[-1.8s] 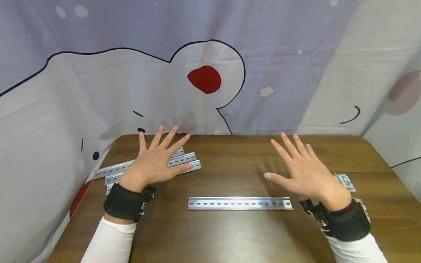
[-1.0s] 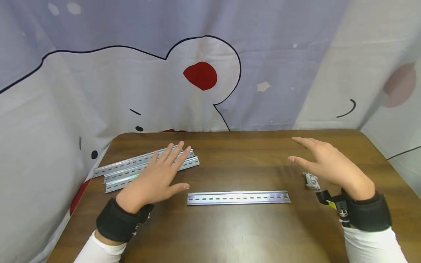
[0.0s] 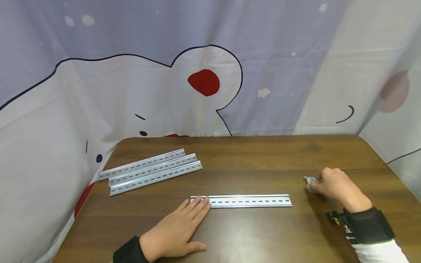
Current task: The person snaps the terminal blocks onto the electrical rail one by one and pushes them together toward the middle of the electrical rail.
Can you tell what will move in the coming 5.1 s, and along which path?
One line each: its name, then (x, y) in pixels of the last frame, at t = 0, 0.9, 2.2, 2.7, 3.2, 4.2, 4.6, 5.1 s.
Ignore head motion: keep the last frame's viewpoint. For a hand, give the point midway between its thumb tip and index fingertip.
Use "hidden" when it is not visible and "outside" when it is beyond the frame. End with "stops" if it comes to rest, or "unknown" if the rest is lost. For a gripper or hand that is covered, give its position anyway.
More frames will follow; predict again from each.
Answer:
gray terminal block: (312, 183) (302, 188) (288, 197) (288, 196) (288, 197) (282, 196) (277, 194) (258, 195)
right hand: (307, 185) (297, 185) (287, 191) (287, 188) (287, 188) (277, 190) (272, 189) (252, 191)

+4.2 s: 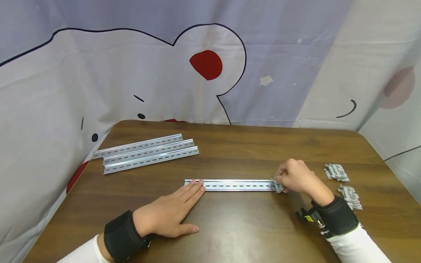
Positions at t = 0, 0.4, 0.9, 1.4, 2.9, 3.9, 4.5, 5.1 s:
gray terminal block: (278, 185) (273, 183) (254, 182) (233, 181) stops
gray terminal block: hidden (309, 177) (309, 177) (309, 177) (309, 177) (308, 176) (303, 171) (299, 168)
right hand: (273, 179) (268, 179) (248, 179) (228, 178) (302, 157) (305, 174) (301, 171) (297, 170)

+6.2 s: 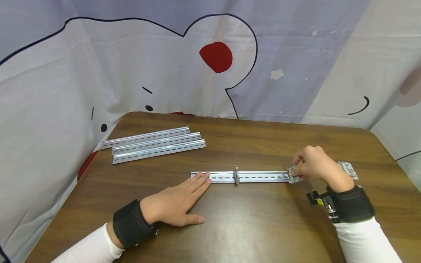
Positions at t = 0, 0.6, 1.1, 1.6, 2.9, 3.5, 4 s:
gray terminal block: (294, 175) (288, 176) (286, 177) (287, 175) (262, 175) (247, 175) (241, 175)
right hand: (287, 169) (287, 168) (287, 166) (282, 169) (259, 171) (245, 171) (240, 171)

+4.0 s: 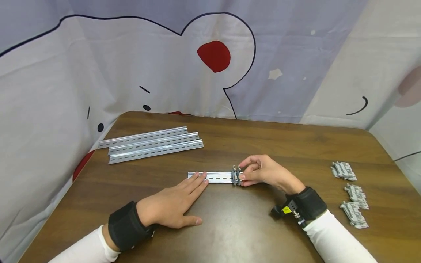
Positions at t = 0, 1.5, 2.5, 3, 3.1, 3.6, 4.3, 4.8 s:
gray terminal block: (342, 170) (342, 170) (342, 170) (340, 169) (340, 169) (333, 165) (308, 168) (291, 176)
right hand: (238, 172) (288, 146) (340, 163) (340, 168) (340, 167) (327, 162) (301, 164) (286, 172)

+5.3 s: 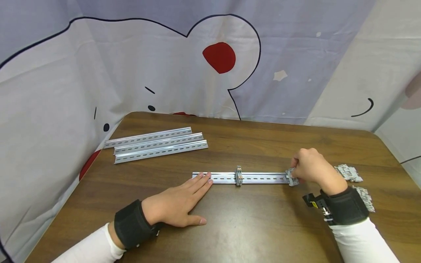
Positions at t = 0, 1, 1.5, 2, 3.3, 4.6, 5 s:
gray terminal block: (291, 177) (289, 177) (289, 178) (290, 177) (280, 176) (255, 176) (249, 176)
right hand: (289, 172) (287, 169) (285, 171) (287, 172) (278, 173) (253, 172) (248, 172)

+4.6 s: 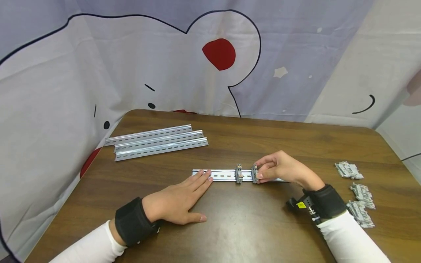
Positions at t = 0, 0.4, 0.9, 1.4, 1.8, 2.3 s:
gray terminal block: (255, 174) (249, 174) (245, 174) stops
right hand: (254, 170) (248, 170) (244, 170) (241, 170) (253, 167) (283, 172)

